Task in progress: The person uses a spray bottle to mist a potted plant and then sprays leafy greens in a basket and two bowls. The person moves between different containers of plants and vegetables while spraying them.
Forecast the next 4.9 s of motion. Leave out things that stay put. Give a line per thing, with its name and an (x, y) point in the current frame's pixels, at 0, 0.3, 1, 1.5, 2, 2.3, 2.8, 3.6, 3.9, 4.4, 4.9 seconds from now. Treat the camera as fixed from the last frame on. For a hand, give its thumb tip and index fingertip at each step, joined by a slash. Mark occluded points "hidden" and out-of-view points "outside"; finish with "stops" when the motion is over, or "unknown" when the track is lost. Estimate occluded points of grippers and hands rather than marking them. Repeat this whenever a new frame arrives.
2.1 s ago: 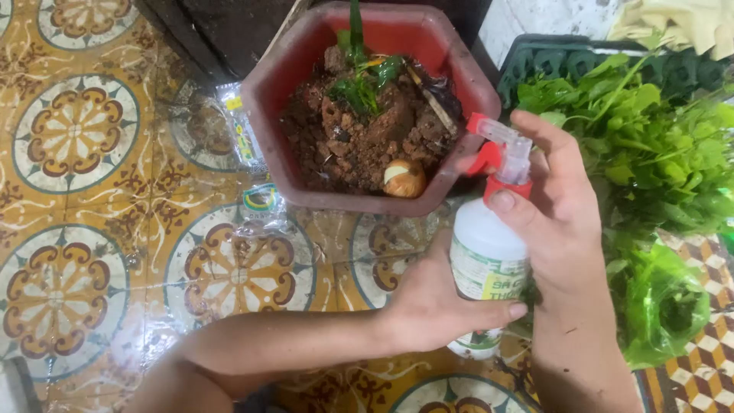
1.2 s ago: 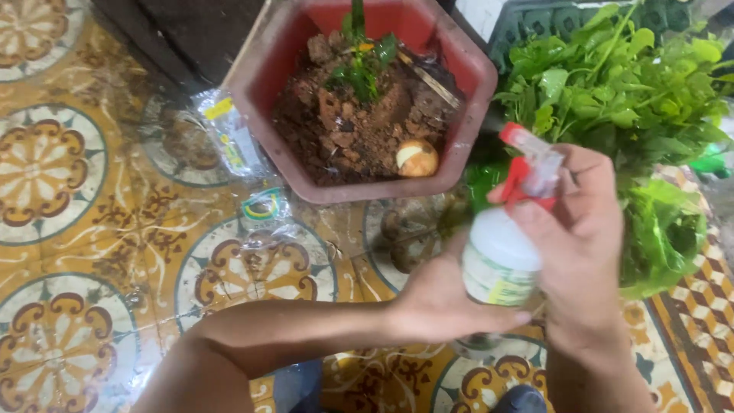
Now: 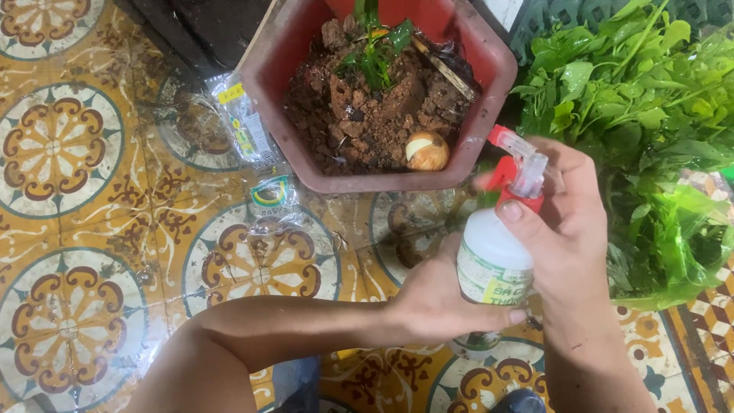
white spray bottle with red trigger: (497, 252) (485, 250) (470, 259) (460, 257) (459, 250) (466, 248) (469, 249) (465, 254) (466, 254) (476, 251) (487, 247)
left hand: (517, 318)/(489, 250) (502, 317)/(478, 246) (490, 326)/(485, 249) (486, 328)/(471, 247) (477, 315)/(461, 239) (481, 314)/(467, 242) (484, 316)/(475, 231) (483, 320)/(475, 240) (482, 319)/(474, 242) (490, 317)/(475, 243) (502, 314)/(491, 242)
right hand: (499, 210)/(526, 144) (486, 213)/(514, 147) (467, 224)/(490, 167) (450, 223)/(476, 139) (451, 212)/(473, 144) (465, 210)/(492, 137) (472, 212)/(505, 150) (466, 216)/(496, 160) (466, 214)/(496, 141) (477, 209)/(512, 142) (492, 204)/(528, 129)

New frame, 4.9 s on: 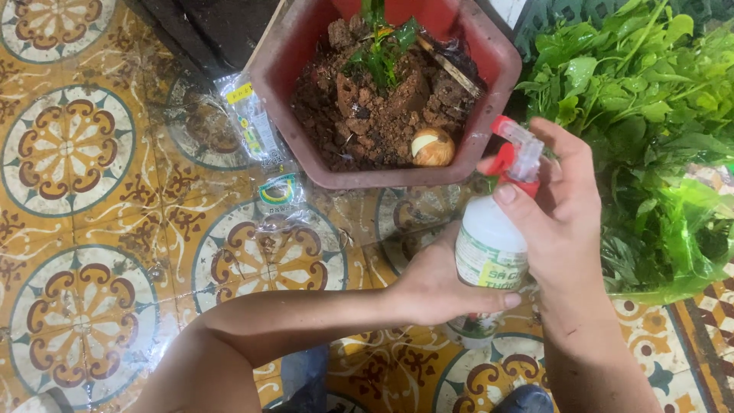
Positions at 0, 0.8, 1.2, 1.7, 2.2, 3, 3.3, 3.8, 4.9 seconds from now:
white spray bottle with red trigger: (493, 237) (504, 229) (502, 228) (500, 226) (505, 223) (468, 242) (456, 251) (430, 255) (431, 228)
left hand: (508, 302)/(497, 234) (518, 293)/(505, 215) (515, 291)/(503, 215) (510, 291)/(505, 211) (512, 289)/(503, 222) (490, 306)/(481, 231) (476, 312)/(473, 244) (456, 311)/(450, 238) (452, 292)/(438, 211)
right hand: (498, 195)/(532, 121) (512, 178)/(548, 108) (512, 183)/(548, 115) (512, 182)/(544, 132) (522, 179)/(563, 131) (467, 205)/(500, 140) (447, 217)/(472, 158) (417, 227)/(435, 141) (424, 198)/(460, 118)

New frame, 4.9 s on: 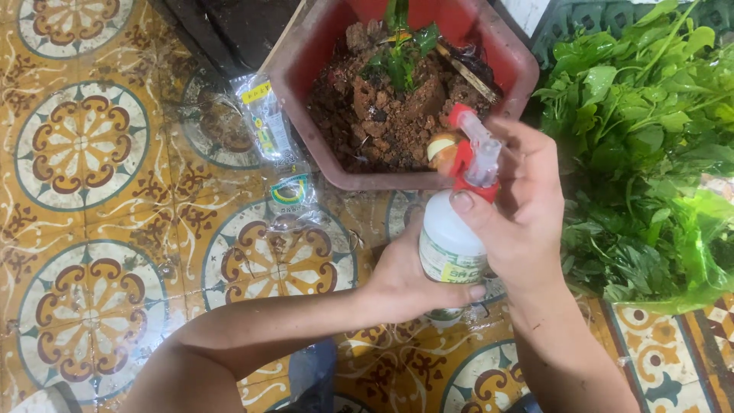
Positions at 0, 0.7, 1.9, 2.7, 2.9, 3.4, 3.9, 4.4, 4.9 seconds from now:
white spray bottle with red trigger: (455, 231) (473, 241) (506, 274) (498, 261) (545, 251) (548, 236) (546, 239) (553, 250) (547, 250)
yellow-brown onion bulb: (445, 151) (445, 151) (445, 151) (445, 151) (445, 151) (455, 148) (460, 138) (458, 137) (458, 149)
left hand: (474, 295)/(459, 214) (482, 307)/(478, 230) (523, 334)/(522, 285) (519, 320)/(502, 263) (519, 293)/(520, 254) (462, 179)/(460, 129) (460, 137)/(462, 129) (455, 129)/(446, 116) (442, 153)/(463, 128)
right hand: (453, 200)/(491, 122) (476, 206)/(519, 149) (509, 231)/(539, 173) (496, 215)/(505, 151) (563, 184)/(563, 123) (567, 181)/(602, 115) (563, 192)/(597, 125) (571, 201)/(607, 134) (559, 200)/(588, 133)

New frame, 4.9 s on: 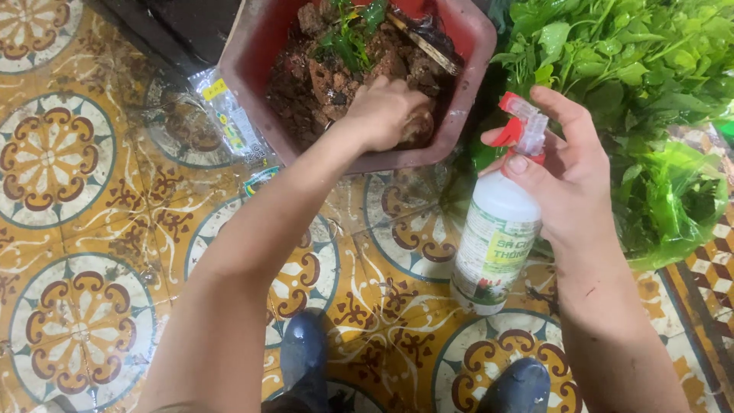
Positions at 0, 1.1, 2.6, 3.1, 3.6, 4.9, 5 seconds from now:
white spray bottle with red trigger: (501, 217) (478, 241) (452, 198) (448, 202) (440, 215) (442, 202) (444, 200)
left hand: (406, 130)/(425, 103) (411, 152)/(413, 159) (466, 250)/(449, 179) (462, 260)/(443, 190) (459, 268)/(435, 197) (459, 262)/(442, 183) (462, 259)/(447, 181)
right hand: (508, 165)/(533, 93) (472, 196)/(484, 131) (447, 151)/(456, 86) (442, 159)/(460, 111) (423, 176)/(437, 101) (435, 167)/(464, 97) (433, 168)/(466, 79)

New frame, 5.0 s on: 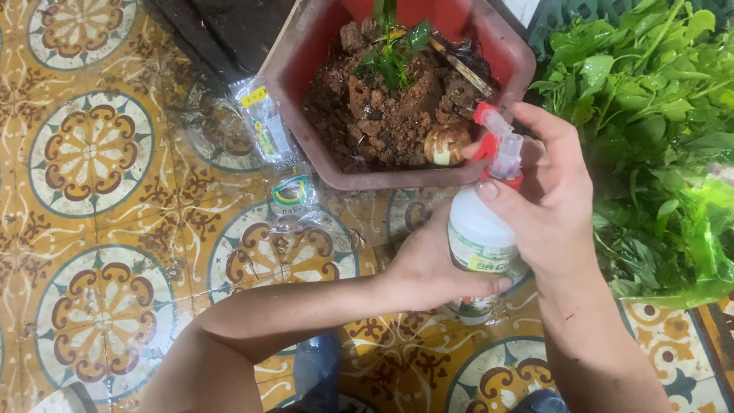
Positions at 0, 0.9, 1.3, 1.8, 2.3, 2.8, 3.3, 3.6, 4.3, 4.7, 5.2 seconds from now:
white spray bottle with red trigger: (483, 224) (499, 224) (493, 235) (496, 240) (524, 251) (701, 281) (728, 302) outside outside outside outside
left hand: (497, 284)/(482, 203) (513, 289)/(487, 195) (510, 295)/(483, 214) (516, 297)/(497, 220) (542, 312)/(529, 227) (707, 344)/(701, 254) (730, 367)/(705, 287) outside/(714, 293) outside/(702, 286) (731, 391)/(704, 304) outside/(705, 312)
right hand: (476, 192)/(515, 107) (496, 195)/(536, 113) (488, 196)/(516, 134) (488, 196)/(510, 119) (522, 197)/(556, 131) outside outside outside outside outside outside

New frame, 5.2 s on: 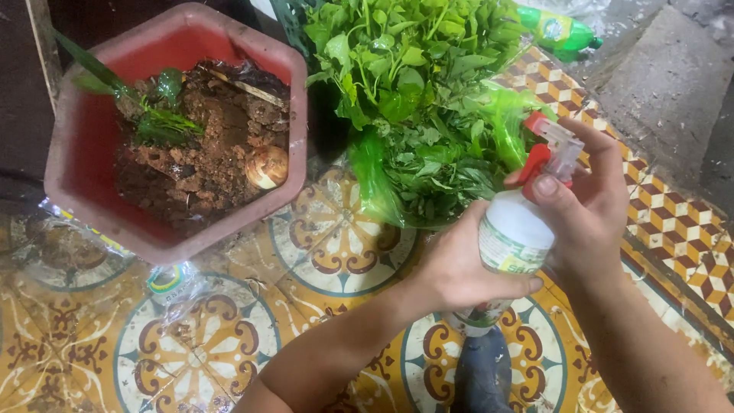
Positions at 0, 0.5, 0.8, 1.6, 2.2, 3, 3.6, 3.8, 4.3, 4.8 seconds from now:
white spray bottle with red trigger: (516, 229) (523, 226) (532, 223) (558, 209) (587, 192) (592, 138) (571, 160) (605, 176) (610, 181) (618, 157)
left hand: (529, 285)/(502, 217) (537, 283)/(509, 219) (543, 281)/(520, 206) (569, 264)/(540, 191) (598, 253)/(563, 170) (611, 195)/(555, 139) (596, 213)/(528, 169) (635, 219)/(570, 173) (636, 219)/(584, 166) (633, 197)/(604, 139)
right hand: (535, 183)/(563, 118) (547, 178)/(573, 126) (560, 169)/(589, 117) (597, 149)/(614, 112) (630, 141)/(683, 70) (632, 89)/(647, 30) (605, 114)/(610, 74) (627, 136)/(634, 84) (633, 137)/(654, 89) (631, 129)/(683, 36)

